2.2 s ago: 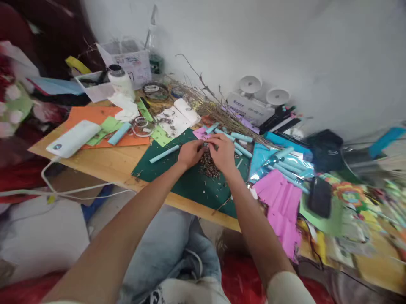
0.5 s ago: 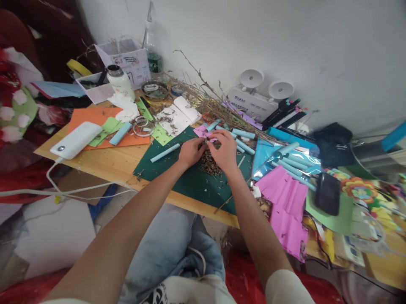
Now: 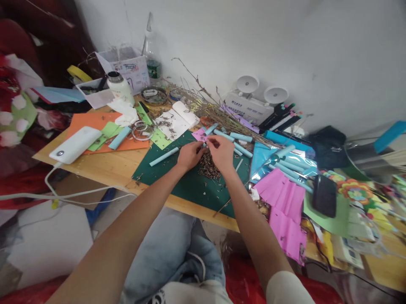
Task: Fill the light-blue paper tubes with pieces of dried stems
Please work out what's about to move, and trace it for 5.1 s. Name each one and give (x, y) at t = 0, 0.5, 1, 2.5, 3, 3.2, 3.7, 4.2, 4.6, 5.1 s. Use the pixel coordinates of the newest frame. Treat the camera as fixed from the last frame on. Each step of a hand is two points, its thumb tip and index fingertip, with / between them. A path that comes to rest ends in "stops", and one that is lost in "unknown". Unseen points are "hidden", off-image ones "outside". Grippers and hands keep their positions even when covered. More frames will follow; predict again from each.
thin pale-blue paper stick: (239, 165) (239, 165) (239, 165) (223, 121) (226, 125) (242, 120) (235, 125) (224, 126) (222, 126) (226, 127)
right hand: (208, 141)/(206, 139) (210, 143)/(209, 138) (208, 147)/(205, 143) (214, 131)/(215, 134) (213, 134)/(212, 136) (221, 128)/(220, 129) (217, 132)/(215, 134) (210, 135)/(210, 137) (209, 136)/(208, 139) (208, 137)/(207, 140)

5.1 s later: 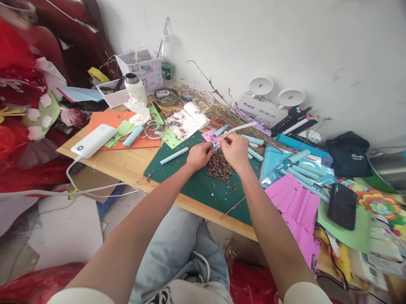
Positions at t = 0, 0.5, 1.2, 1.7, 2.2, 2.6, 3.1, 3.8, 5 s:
thin pale-blue paper stick: (237, 128) (232, 128) (235, 125) (229, 124) (227, 128) (233, 129) (221, 139) (237, 127) (238, 187)
right hand: (218, 138)/(217, 141) (219, 137)/(217, 141) (217, 137)/(216, 142) (216, 136)/(218, 143) (217, 138)/(216, 144) (218, 137)/(216, 141) (216, 138)/(216, 143) (218, 137)/(216, 141) (235, 160)/(231, 158)

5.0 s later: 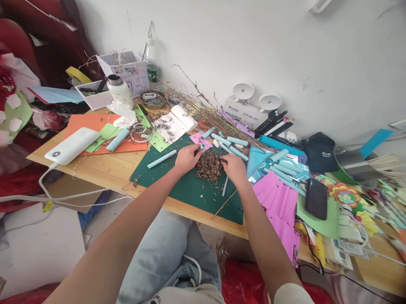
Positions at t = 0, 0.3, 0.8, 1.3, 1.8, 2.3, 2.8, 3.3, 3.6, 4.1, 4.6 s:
thin pale-blue paper stick: (225, 185) (225, 185) (225, 185) (225, 185) (225, 185) (225, 185) (225, 185) (225, 185) (225, 185) (226, 175) (246, 133)
right hand: (223, 161)/(219, 159) (228, 159)/(223, 156) (224, 155)/(223, 156) (208, 142)/(205, 142) (207, 146)/(202, 141) (208, 145)/(201, 141) (206, 149)/(201, 143) (206, 148)/(203, 147) (204, 148)/(201, 147) (227, 172)/(231, 177) (228, 136)/(228, 137)

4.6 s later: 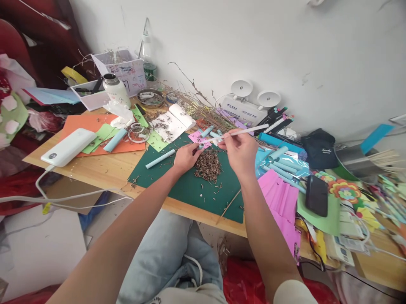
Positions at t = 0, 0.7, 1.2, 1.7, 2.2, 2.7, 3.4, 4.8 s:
thin pale-blue paper stick: (244, 131) (211, 135) (225, 122) (206, 127) (206, 129) (217, 128) (208, 126) (203, 132)
right hand: (226, 134)/(226, 136) (206, 141)/(204, 141) (209, 135)/(207, 135) (205, 139)/(203, 142) stops

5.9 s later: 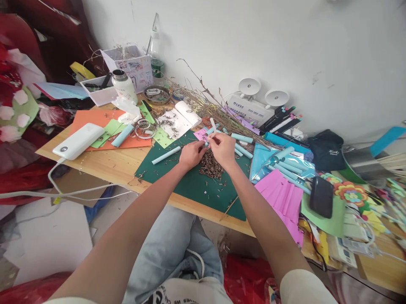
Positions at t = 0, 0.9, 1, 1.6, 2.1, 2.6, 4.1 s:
thin pale-blue paper stick: (214, 127) (225, 125) (217, 127) (223, 122) (218, 126) stops

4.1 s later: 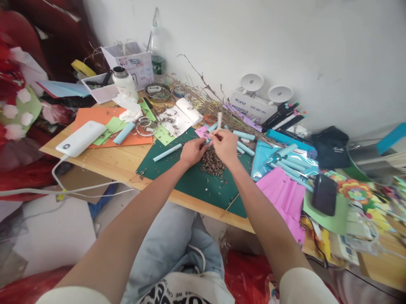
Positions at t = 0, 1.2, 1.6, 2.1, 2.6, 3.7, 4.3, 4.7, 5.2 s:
thin pale-blue paper stick: (219, 123) (232, 188) stops
right hand: (210, 134)/(208, 137) (223, 157)/(220, 155) (225, 157)/(225, 158) (227, 157)/(224, 156) (224, 160)/(223, 156) (215, 136)/(214, 136) (220, 140)/(212, 138) (226, 144)/(223, 143) (227, 161)/(224, 162)

